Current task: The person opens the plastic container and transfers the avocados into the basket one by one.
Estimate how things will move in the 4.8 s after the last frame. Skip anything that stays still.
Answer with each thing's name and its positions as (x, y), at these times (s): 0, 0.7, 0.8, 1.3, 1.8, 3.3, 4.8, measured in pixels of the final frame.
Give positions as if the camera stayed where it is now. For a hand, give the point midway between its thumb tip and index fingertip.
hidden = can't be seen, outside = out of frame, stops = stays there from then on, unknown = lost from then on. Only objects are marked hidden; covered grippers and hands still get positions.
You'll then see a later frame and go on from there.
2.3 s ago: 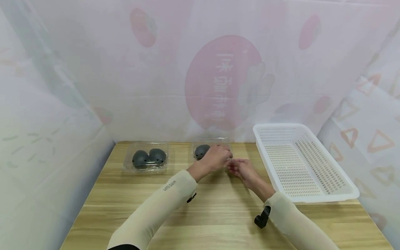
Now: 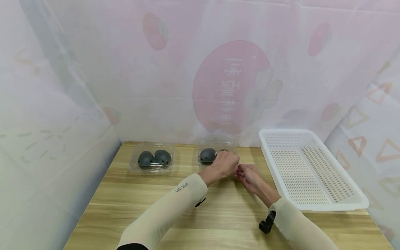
left hand: (226, 164) (227, 165) (228, 165) (220, 155) (202, 152) (193, 166) (193, 166)
right hand: (231, 167) (230, 168) (230, 169) (230, 175) (227, 178) (201, 163) (193, 165)

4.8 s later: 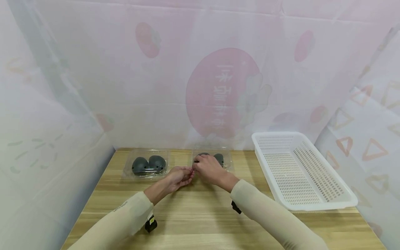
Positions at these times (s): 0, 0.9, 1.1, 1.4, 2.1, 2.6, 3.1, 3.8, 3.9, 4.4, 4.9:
left hand: (188, 170) (187, 171) (188, 171) (188, 171) (187, 162) (192, 157) (195, 157) (196, 158) (196, 158) (196, 161) (195, 165)
right hand: (188, 169) (190, 169) (189, 168) (190, 165) (197, 152) (203, 145) (209, 139) (212, 135) stops

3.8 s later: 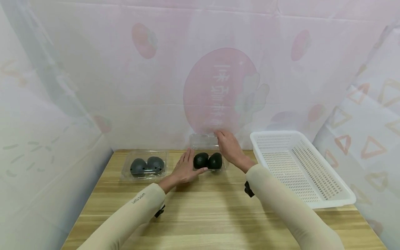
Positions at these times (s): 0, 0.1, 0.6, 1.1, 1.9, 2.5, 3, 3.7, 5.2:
clear plastic clamshell container: (208, 154) (208, 154) (208, 155) (208, 158) (208, 161) (208, 161) (208, 162) (209, 163) (211, 172)
left hand: (194, 158) (194, 158) (194, 161) (194, 166) (193, 170) (193, 172) (194, 172) (195, 171) (197, 179)
right hand: (210, 135) (210, 134) (210, 134) (209, 133) (215, 129) (219, 129) (219, 131) (221, 140) (225, 157)

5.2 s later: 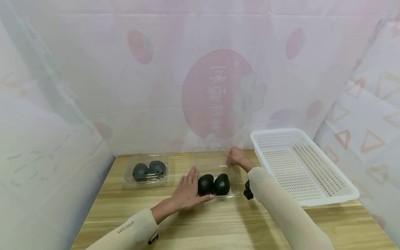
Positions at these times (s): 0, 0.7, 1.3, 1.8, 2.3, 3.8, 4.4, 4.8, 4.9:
right hand: (226, 157) (224, 158) (214, 152) (209, 160) (212, 170) (213, 189) (211, 186) stops

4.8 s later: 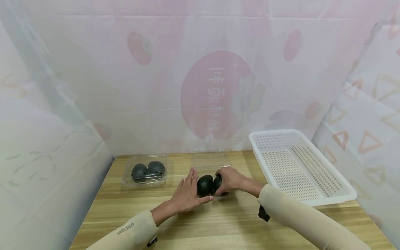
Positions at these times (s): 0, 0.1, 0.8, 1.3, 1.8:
dark green avocado: (221, 185) (221, 184) (220, 172) (223, 165) (229, 155)
right hand: (211, 185) (210, 183) (209, 173) (211, 165) (216, 154)

